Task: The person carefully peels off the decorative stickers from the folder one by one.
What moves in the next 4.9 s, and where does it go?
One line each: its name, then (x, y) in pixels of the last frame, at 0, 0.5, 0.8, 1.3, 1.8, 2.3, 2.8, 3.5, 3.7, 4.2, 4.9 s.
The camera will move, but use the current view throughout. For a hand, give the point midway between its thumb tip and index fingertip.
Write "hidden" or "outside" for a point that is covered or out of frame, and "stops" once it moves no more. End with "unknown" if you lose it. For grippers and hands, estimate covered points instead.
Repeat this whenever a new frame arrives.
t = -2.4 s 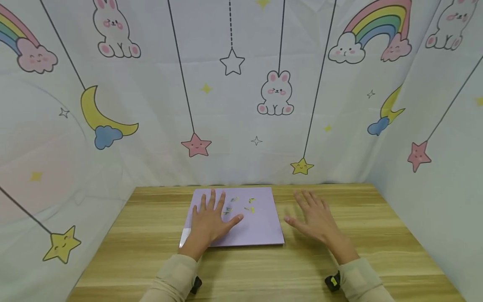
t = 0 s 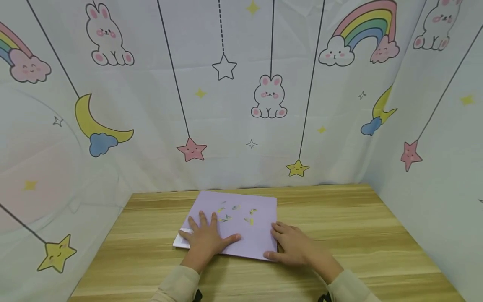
lavender folder: (232, 223) (234, 226) (235, 228) (238, 236) (244, 242) (244, 242) (243, 242) (234, 240) stops
left hand: (222, 223) (221, 223) (222, 225) (224, 231) (228, 235) (233, 233) (238, 246) (223, 241) (223, 240) (233, 231) (232, 237)
right hand: (263, 238) (261, 251) (259, 249) (262, 235) (259, 240) unknown

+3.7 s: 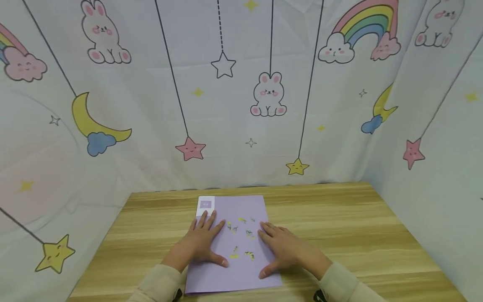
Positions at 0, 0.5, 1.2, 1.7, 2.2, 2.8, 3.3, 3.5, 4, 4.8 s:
small pale flower sticker: (253, 220) (253, 220) (253, 220) (253, 219) (253, 219) (253, 219) (253, 219) (252, 219) (256, 215) (277, 208)
left hand: (223, 239) (232, 231) (231, 237) unknown
right hand: (255, 250) (254, 248) (252, 221) (250, 217) (249, 218) (249, 219) (250, 219) (249, 219) (254, 215) (273, 207)

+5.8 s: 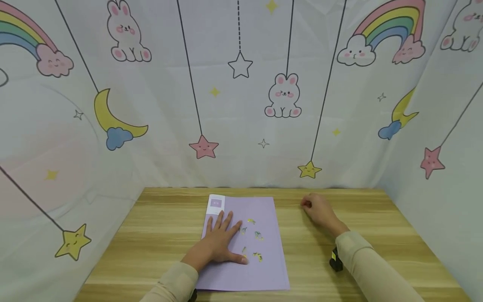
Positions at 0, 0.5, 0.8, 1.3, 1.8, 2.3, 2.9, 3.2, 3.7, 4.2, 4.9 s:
right hand: (298, 206) (298, 208) (298, 210) (300, 208) (299, 208) (297, 201) (288, 197) (282, 198) (268, 203) (256, 208) (250, 215)

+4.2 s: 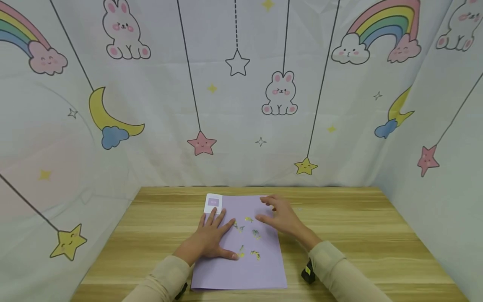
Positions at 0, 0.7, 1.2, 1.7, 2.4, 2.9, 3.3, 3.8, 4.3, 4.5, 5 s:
yellow flower sticker: (249, 219) (249, 219) (249, 218) (250, 219) (250, 218) (251, 216) (251, 216) (253, 215) (264, 205) (270, 202) (290, 198)
right hand: (253, 207) (248, 214) (247, 217) (248, 218) (248, 215) (249, 214) (249, 216) (251, 213) (261, 205) (267, 202) (286, 197)

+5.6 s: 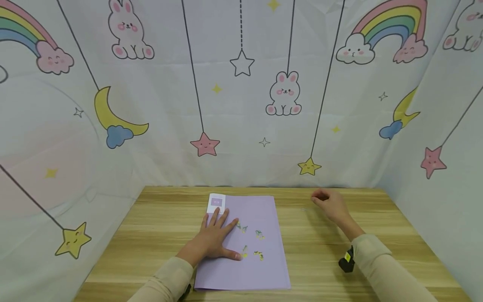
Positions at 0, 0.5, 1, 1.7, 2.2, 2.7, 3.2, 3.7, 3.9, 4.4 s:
yellow flower sticker: (311, 198) (315, 204) (313, 208) (313, 210) (313, 210) (314, 210) (314, 210) hidden hidden hidden
right hand: (306, 197) (311, 202) (310, 206) (308, 208) (309, 208) (310, 207) (309, 204) (300, 196) (293, 195) (270, 207)

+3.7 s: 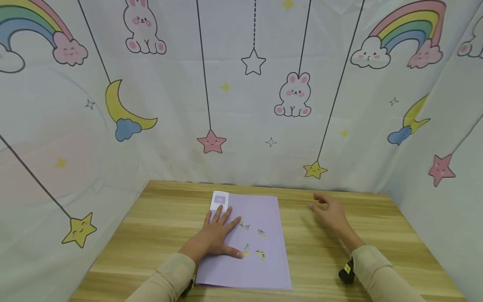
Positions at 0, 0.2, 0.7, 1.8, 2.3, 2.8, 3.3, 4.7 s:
right hand: (305, 198) (298, 197) (275, 208) (259, 225) (257, 228) (258, 231) (259, 230) (260, 224)

